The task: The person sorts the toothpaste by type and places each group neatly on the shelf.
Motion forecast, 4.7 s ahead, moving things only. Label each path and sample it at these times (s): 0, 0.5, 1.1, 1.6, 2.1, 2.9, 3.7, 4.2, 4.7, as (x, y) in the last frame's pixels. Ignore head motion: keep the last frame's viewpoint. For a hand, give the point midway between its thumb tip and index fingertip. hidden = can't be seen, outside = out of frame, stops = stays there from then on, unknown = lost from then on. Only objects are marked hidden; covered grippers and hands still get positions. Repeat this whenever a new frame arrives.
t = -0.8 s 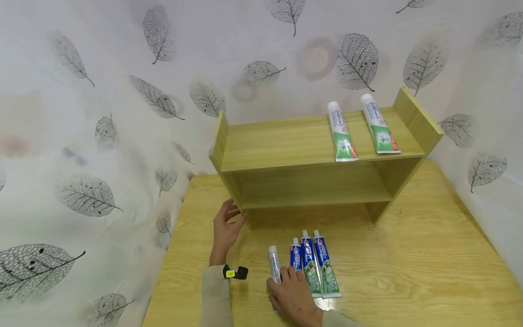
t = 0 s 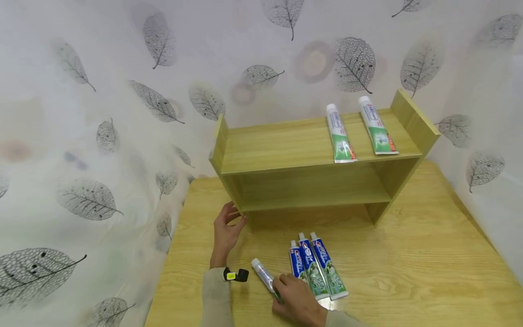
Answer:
white and green toothpaste tube: (272, 285) (284, 272) (295, 247) (302, 212) (300, 171) (296, 136) stops
right hand: (275, 296) (286, 283) (299, 262) (305, 231) (304, 192) (294, 142) (288, 143) (292, 141) (307, 168)

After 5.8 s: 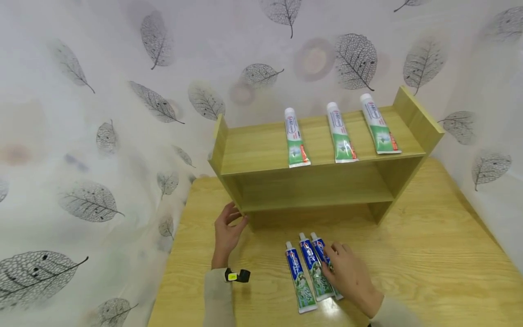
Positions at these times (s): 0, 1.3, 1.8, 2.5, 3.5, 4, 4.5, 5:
blue and green toothpaste tube: (326, 263) (329, 264) (331, 264) (345, 246) (363, 207) (361, 190) (362, 180) (362, 177)
right hand: (324, 259) (329, 270) (328, 271) (344, 254) (366, 214) (361, 191) (363, 180) (363, 176)

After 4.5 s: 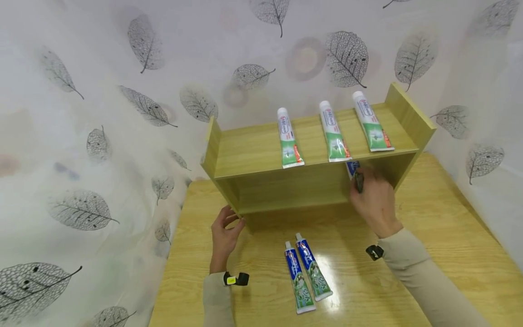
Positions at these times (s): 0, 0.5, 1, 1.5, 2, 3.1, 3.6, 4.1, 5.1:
blue and green toothpaste tube: (311, 267) (311, 267) (311, 267) (311, 267) (311, 267) (310, 267) (310, 266) (311, 267) (316, 257)
right hand: (358, 178) (358, 174) (355, 178) (336, 212) (314, 252) (311, 275) (311, 279) (311, 277) (320, 272)

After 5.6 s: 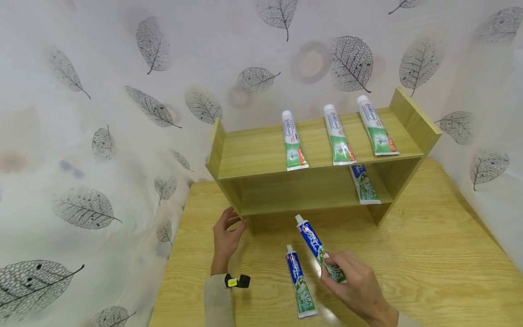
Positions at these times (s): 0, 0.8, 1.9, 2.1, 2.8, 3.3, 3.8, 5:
blue and green toothpaste tube: (320, 253) (334, 222) (337, 188) stops
right hand: (325, 268) (338, 236) (337, 197) (336, 194) (334, 187) (331, 190) (315, 214) (298, 262)

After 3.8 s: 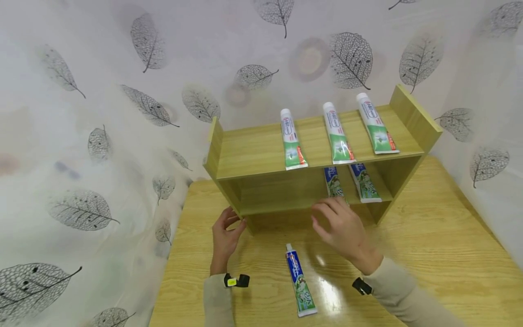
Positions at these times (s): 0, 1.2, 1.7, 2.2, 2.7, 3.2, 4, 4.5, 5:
blue and green toothpaste tube: (298, 280) (298, 280) (298, 280) (298, 280) (298, 279) (298, 279) (299, 264) (305, 247) (308, 231)
right hand: (314, 213) (298, 261) (295, 276) (295, 285) (296, 282) (298, 281) (300, 270) (306, 254) (307, 238)

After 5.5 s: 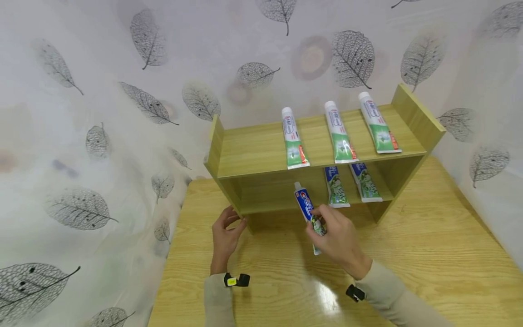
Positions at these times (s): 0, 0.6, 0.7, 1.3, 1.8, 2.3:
blue and green toothpaste tube: (311, 216) (303, 201) (302, 200) (296, 188) stops
right hand: (311, 222) (301, 205) (300, 203) (293, 188) (290, 186) (290, 185)

